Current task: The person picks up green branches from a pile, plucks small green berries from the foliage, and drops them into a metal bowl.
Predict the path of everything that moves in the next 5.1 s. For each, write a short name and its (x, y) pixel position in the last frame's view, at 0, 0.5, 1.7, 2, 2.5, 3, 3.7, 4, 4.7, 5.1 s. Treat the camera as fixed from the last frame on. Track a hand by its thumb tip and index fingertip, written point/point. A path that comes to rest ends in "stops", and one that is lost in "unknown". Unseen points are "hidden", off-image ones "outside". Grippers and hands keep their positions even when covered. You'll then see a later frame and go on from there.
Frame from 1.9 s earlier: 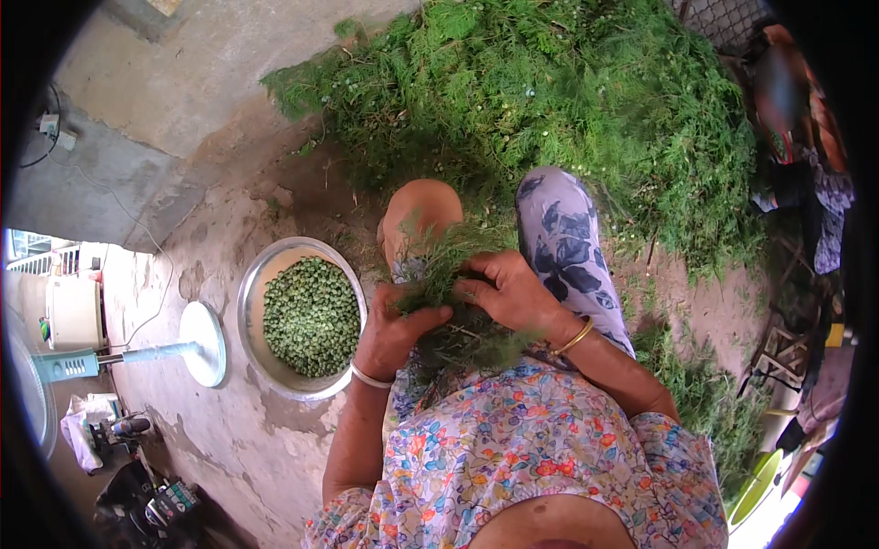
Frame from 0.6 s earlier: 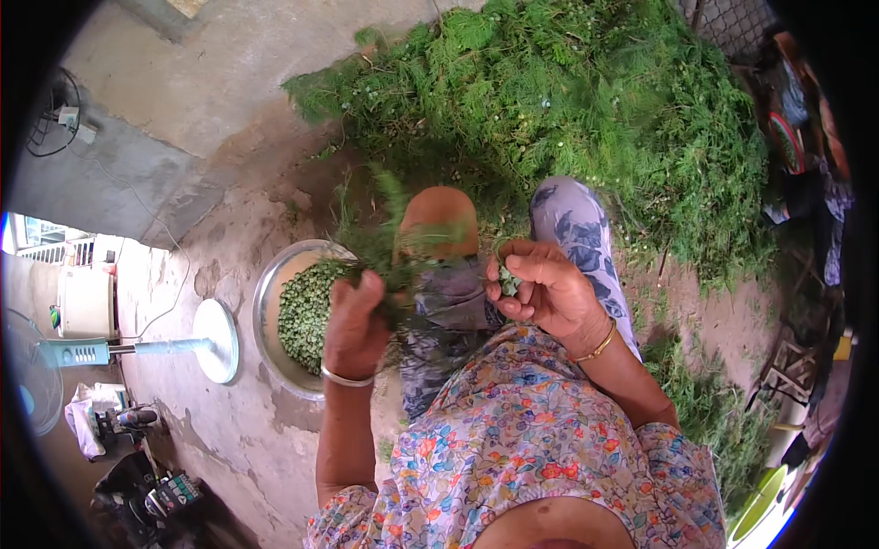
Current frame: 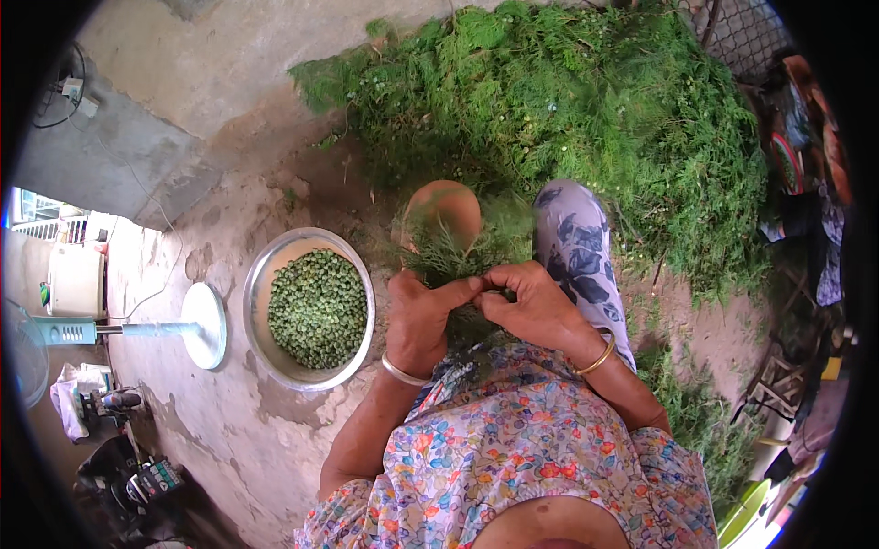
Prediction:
bushy green cypress branch: (453, 272) (451, 265) (456, 268) (428, 259) (408, 264) (423, 264) (394, 248) (364, 241) (209, 344) (450, 212)
handful of small green berries: (509, 288) (511, 294) hidden hidden (502, 303) (500, 296) (536, 282) (576, 245) hidden hidden
left hand: (478, 287)/(471, 262) (462, 282)/(457, 262) (470, 292)/(472, 269) (442, 276)/(443, 263) (404, 252)/(407, 241) (426, 264)/(425, 250) (383, 242)/(385, 232) (341, 252)/(363, 237) (210, 356)/(217, 328) (456, 240)/(467, 219)
right hand: (482, 297)/(484, 298) (504, 276)/(498, 283) (489, 265)/(491, 273) (547, 225)/(538, 225) (475, 317)/(478, 302) (470, 303)/(476, 287) (508, 286)/(504, 282) (588, 231)/(569, 228) (299, 274)/(312, 234) (456, 272)/(455, 213)

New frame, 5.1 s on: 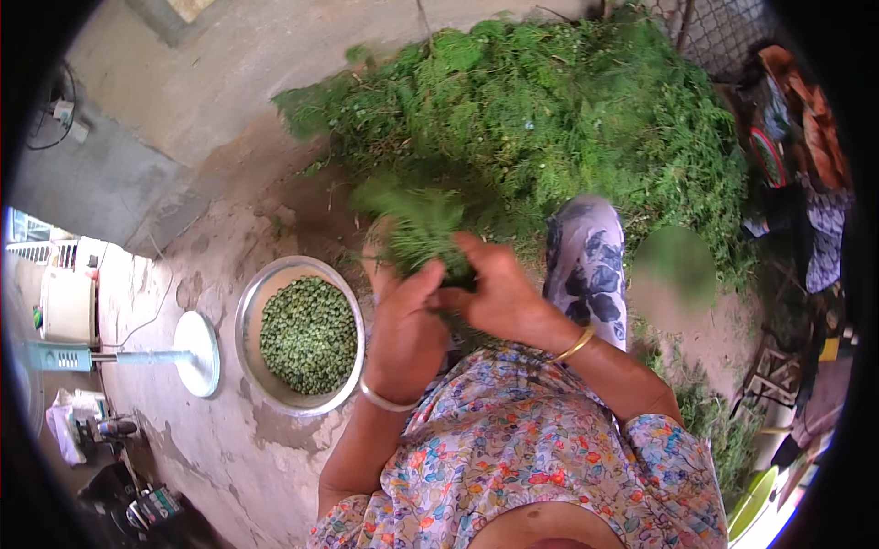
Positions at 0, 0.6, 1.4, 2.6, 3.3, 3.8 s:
bunch of light green cypress sprigs: hidden hidden hidden (517, 133) (501, 145) (518, 124)
left hand: (435, 268)/(445, 247) (524, 278)/(525, 281) (485, 219)/(490, 206) (503, 167)/(508, 170) (503, 167)/(505, 159) (471, 151)/(485, 154)
right hand: (438, 297)/(434, 240) (731, 409)/(740, 400) (575, 145)/(581, 140) (515, 139)/(514, 147) (515, 164)/(521, 169) (522, 137)/(522, 148)

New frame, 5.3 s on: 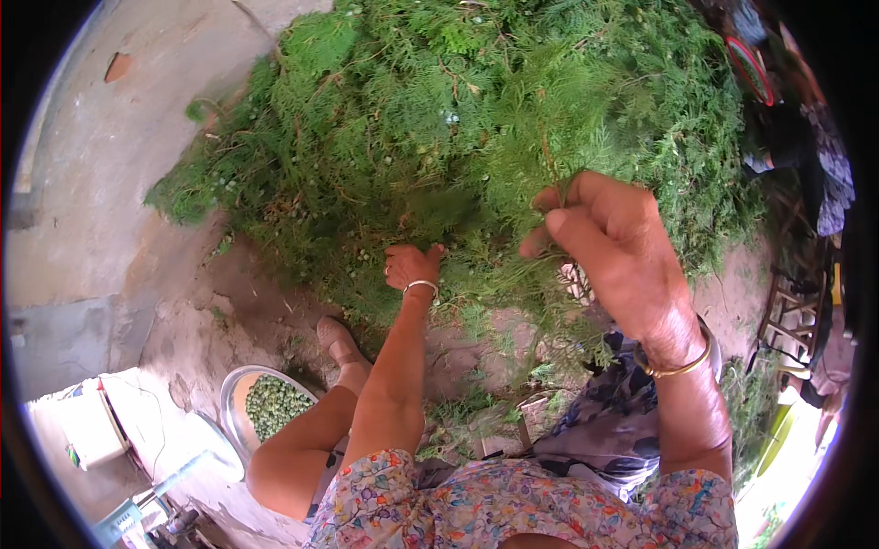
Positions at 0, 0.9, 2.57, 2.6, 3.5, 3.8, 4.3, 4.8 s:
bunch of light green cypress sprigs: (552, 192) (471, 220) (555, 179) (551, 181) (476, 206) (455, 216) (476, 243) (543, 216)
left hand: (430, 249)/(400, 258) (433, 292)/(431, 277) (454, 296)/(452, 282) (451, 292)/(450, 277) (437, 277)/(427, 253) (455, 271)/(443, 256) (472, 278)/(468, 276) (438, 317)/(439, 312)
right hand: (560, 215)/(549, 219) (492, 268)/(496, 254) (567, 220)/(569, 204) (560, 220)/(563, 204) (513, 245)/(508, 204) (499, 262)/(492, 222) (500, 269)/(505, 236) (551, 238)/(560, 214)

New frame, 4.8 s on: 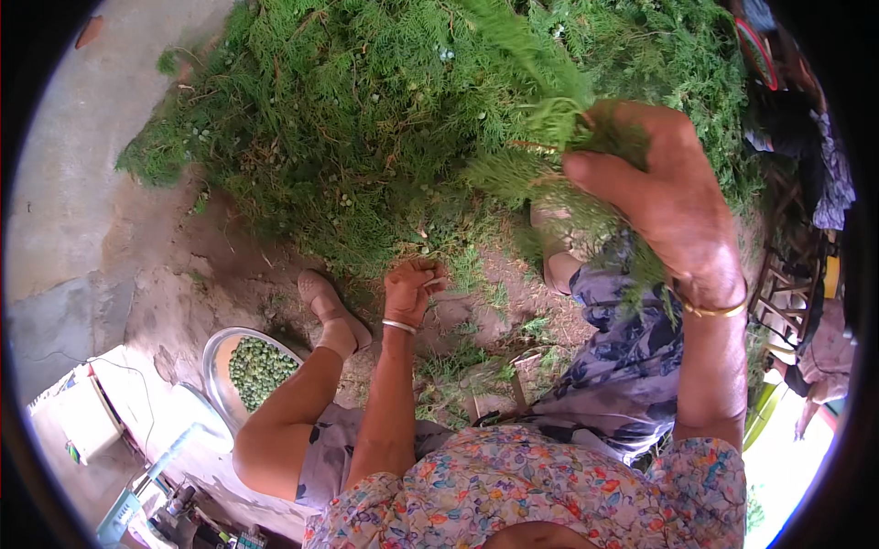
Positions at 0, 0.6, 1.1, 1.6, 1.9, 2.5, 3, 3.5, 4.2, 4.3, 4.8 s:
bunch of light green cypress sprigs: (563, 144) (580, 151) (595, 166) hidden hidden hidden (608, 171) (602, 172) (611, 182) (609, 184) (599, 190)
small green berries with twig bits: hidden hidden hidden hidden hidden (458, 283) (455, 283) (453, 283) (446, 284) stops
left hand: (428, 265)/(429, 261) (423, 256)/(421, 258) (474, 266)/(468, 266) (458, 265)/(457, 261) (455, 250)/(452, 243) (462, 264)/(463, 268) (461, 240)/(457, 232) (456, 266)/(457, 264) (470, 235)/(465, 224) (469, 240)/(466, 229) (445, 264)/(444, 268)
right hand: (576, 168)/(581, 145) (588, 180)/(620, 129) (599, 197)/(634, 144) unknown

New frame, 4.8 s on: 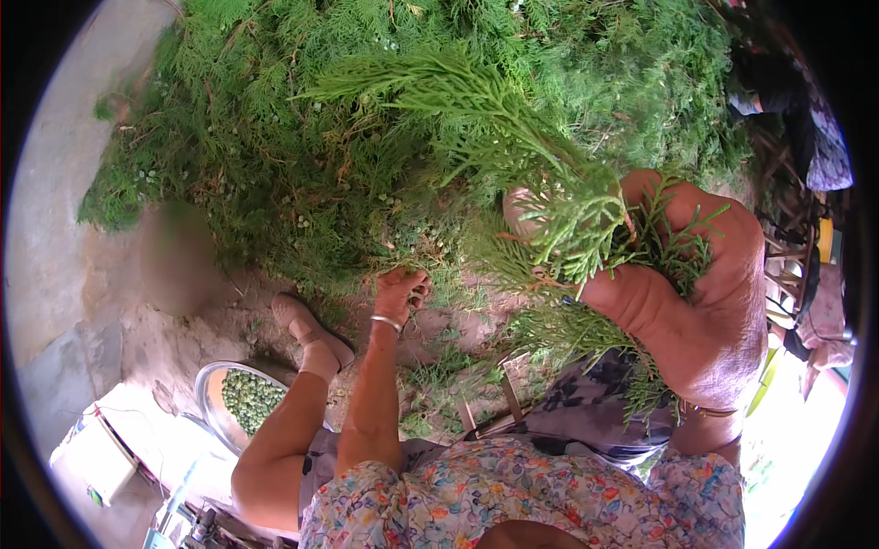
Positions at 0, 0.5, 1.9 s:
small green berries with twig bits: (415, 294) hidden (297, 344)
left hand: (419, 271)/(418, 275) (445, 255)/(440, 241) (275, 332)/(306, 321)
right hand: (578, 331)/(616, 220) (580, 324)/(614, 210) (339, 359)/(352, 344)

